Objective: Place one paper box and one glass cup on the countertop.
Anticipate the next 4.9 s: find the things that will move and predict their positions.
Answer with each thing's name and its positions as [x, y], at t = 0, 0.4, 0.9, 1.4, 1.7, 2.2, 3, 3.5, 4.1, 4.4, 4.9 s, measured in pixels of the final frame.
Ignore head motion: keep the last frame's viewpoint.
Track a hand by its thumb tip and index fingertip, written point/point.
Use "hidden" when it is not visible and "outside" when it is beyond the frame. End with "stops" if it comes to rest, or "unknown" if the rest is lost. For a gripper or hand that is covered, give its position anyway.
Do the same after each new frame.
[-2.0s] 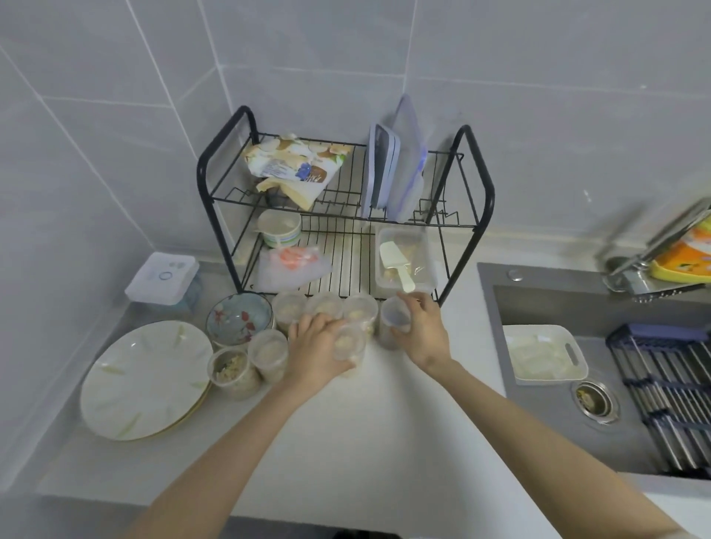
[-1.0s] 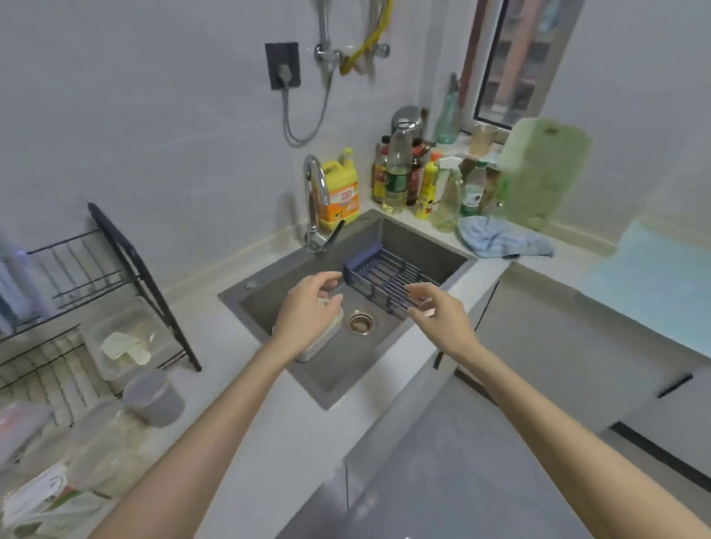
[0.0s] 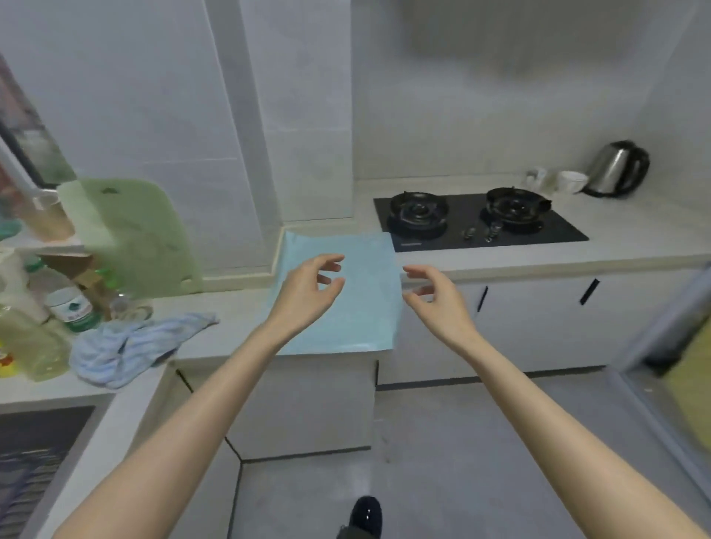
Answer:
small white paper carton: [532, 180] [532, 180] [532, 180] [532, 180] [532, 180] [532, 180] [535, 184] [543, 168] [546, 165] [546, 199] [596, 321]
glass cup with handle: [544, 179] [544, 179] [544, 179] [544, 179] [544, 179] [544, 179] [544, 179] [558, 163] [549, 156] [550, 179] [585, 267]
left hand: [342, 276]/[343, 255] [466, 202]/[471, 188] [580, 195]/[585, 185] [627, 170]/[627, 161] [610, 164]/[608, 156] [571, 166]/[560, 155] [549, 179]/[541, 166] [564, 160]/[550, 148] [574, 154]/[561, 141] [576, 186]/[563, 172] [625, 295]/[621, 289]
right hand: [405, 291]/[406, 267] [514, 223]/[517, 205] [623, 207]/[629, 192] [673, 178]/[674, 166] [651, 170]/[650, 158] [605, 163]/[601, 159] [564, 172]/[561, 175] [579, 156]/[580, 158] [572, 144]/[578, 150] [568, 168]/[577, 173] [585, 254]/[600, 260]

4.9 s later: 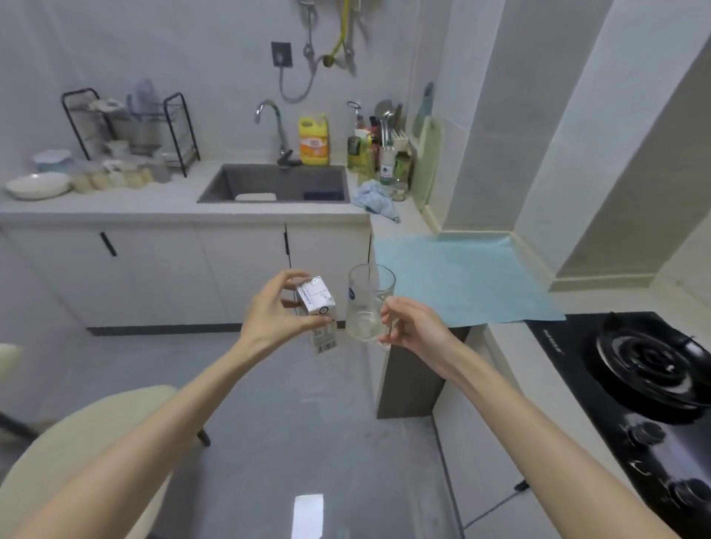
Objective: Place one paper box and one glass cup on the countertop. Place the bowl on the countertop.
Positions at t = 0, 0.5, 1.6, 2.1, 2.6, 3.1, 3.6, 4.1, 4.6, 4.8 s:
small white paper carton: [318, 313] [198, 248] [82, 161] [52, 164] [45, 166] [47, 166] [32, 151] [27, 147] hidden hidden
glass cup with handle: [370, 302] [237, 233] [119, 153] [85, 162] [76, 170] [73, 170] [71, 173] [71, 173] hidden hidden
left hand: [331, 321]/[313, 277] [212, 252]/[191, 225] [94, 168]/[73, 154] [64, 169]/[42, 161] [59, 175]/[40, 168] [63, 177]/[43, 170] [52, 167]/[51, 160] [129, 145]/[136, 137] [265, 154]/[277, 147] [311, 171]/[326, 166]
right hand: [386, 302]/[380, 317] [250, 231]/[248, 239] [129, 155]/[129, 158] [99, 163]/[100, 162] [89, 173]/[88, 170] [90, 175]/[88, 171] [102, 163]/[102, 163] [159, 154]/[165, 154] [274, 173]/[281, 172] [317, 194]/[324, 192]

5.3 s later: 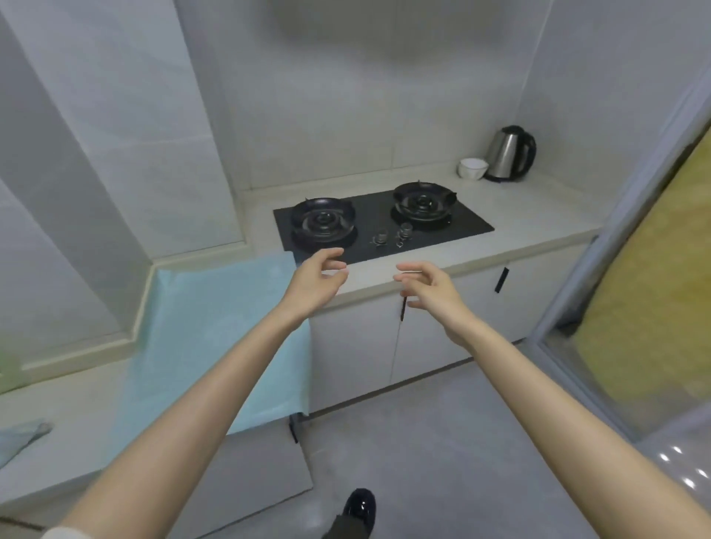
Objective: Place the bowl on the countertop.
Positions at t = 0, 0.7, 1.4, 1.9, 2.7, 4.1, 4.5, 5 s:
stacked white bowls with red rim: [472, 168] [472, 168] [472, 168] [472, 168] [474, 168] [471, 177] [484, 230] [520, 370]
left hand: [344, 269]/[344, 249] [467, 176]/[465, 166] [491, 158]/[485, 156] [482, 147]/[481, 155] [465, 162]/[466, 168] [478, 171]/[470, 179] [500, 234]/[490, 239] [562, 402]/[537, 408]
right hand: [405, 279]/[398, 269] [508, 185]/[504, 178] [551, 155]/[546, 153] [525, 154]/[520, 154] [485, 167]/[483, 170] [483, 171]/[478, 173] [490, 218]/[482, 224] [513, 341]/[501, 350]

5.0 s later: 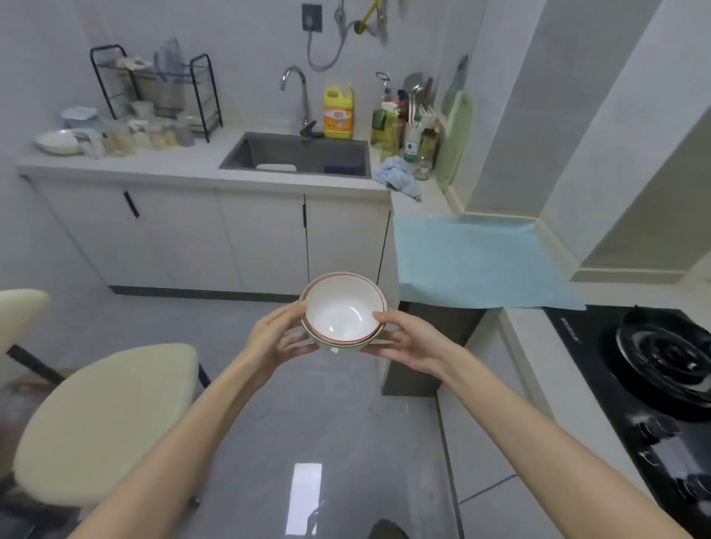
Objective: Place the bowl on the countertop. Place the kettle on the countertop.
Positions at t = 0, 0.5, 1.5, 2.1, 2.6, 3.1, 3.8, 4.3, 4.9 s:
stacked white bowls with red rim: [343, 311] [247, 212] [157, 133] [143, 133] [146, 141] [141, 137] [141, 137] hidden hidden
left hand: [308, 308]/[314, 306] [219, 213]/[224, 217] [137, 132]/[142, 139] [128, 135]/[131, 139] [132, 144]/[133, 146] [123, 142]/[126, 147] [208, 117]/[215, 118] [340, 134]/[350, 136] [484, 212]/[501, 218]
right hand: [370, 322]/[367, 317] [267, 216]/[267, 217] [172, 135]/[172, 136] [157, 136]/[155, 136] [158, 143]/[158, 146] [168, 136]/[168, 139] [234, 126]/[238, 127] [352, 160]/[358, 160] [473, 244]/[489, 248]

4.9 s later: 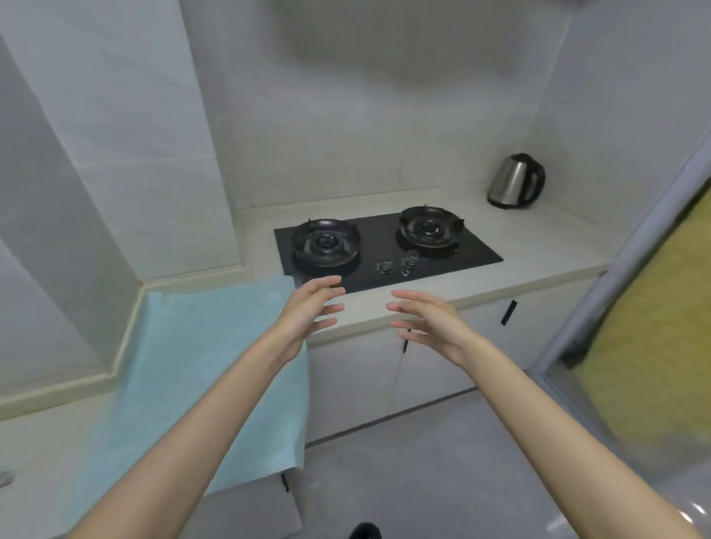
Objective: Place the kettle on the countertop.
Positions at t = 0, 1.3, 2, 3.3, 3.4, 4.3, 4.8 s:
steel kettle with black handle: [515, 182] [515, 182] [515, 182] [526, 173] [528, 169] [515, 226] [527, 427]
small clear plastic cup: hidden [560, 177] [527, 198] [520, 183] [524, 180] [555, 258] outside
left hand: [340, 290]/[343, 278] [540, 196]/[536, 194] [534, 208]/[513, 203] [519, 195]/[503, 184] [522, 194]/[505, 183] [521, 277]/[493, 282] outside
right hand: [395, 306]/[390, 294] [596, 193]/[591, 190] [556, 178]/[555, 171] [545, 167]/[544, 160] [548, 163]/[547, 156] [514, 212]/[505, 198] [481, 384]/[455, 369]

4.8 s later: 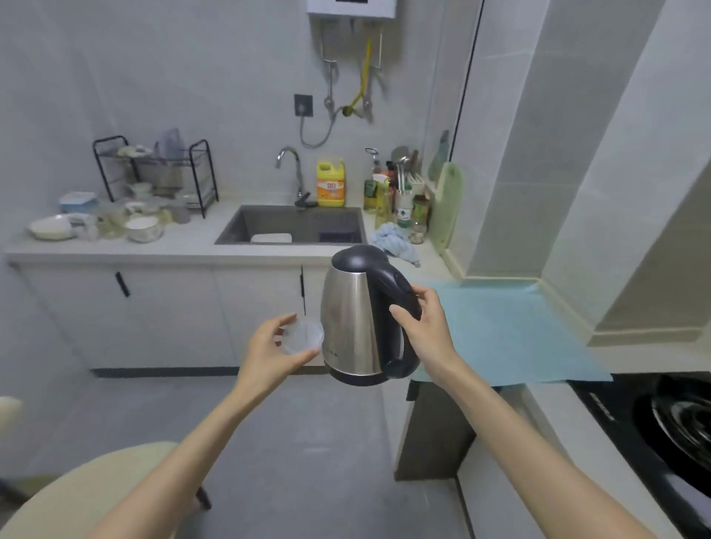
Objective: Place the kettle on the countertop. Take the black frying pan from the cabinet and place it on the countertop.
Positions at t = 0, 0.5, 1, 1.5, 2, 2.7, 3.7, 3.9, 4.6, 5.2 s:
steel kettle with black handle: [364, 317] [262, 233] [212, 203] [185, 183] [185, 179] [182, 178] [183, 179] [183, 179] hidden hidden
small clear plastic cup: [301, 336] [213, 250] [169, 226] [157, 211] [171, 218] [170, 224] hidden hidden hidden hidden
left hand: [317, 350]/[297, 315] [229, 262]/[207, 244] [182, 237]/[163, 226] [169, 225]/[157, 216] [180, 230]/[171, 224] [178, 237]/[170, 230] [260, 221]/[268, 215] [297, 228]/[306, 221] [463, 365]/[473, 360] [563, 507]/[561, 507]
right hand: [394, 305]/[402, 289] [277, 226]/[281, 214] [224, 198]/[229, 191] [200, 185]/[207, 180] [200, 186]/[207, 185] [199, 195]/[203, 195] [286, 222]/[290, 217] [322, 237]/[327, 232] [486, 411]/[504, 403] outside

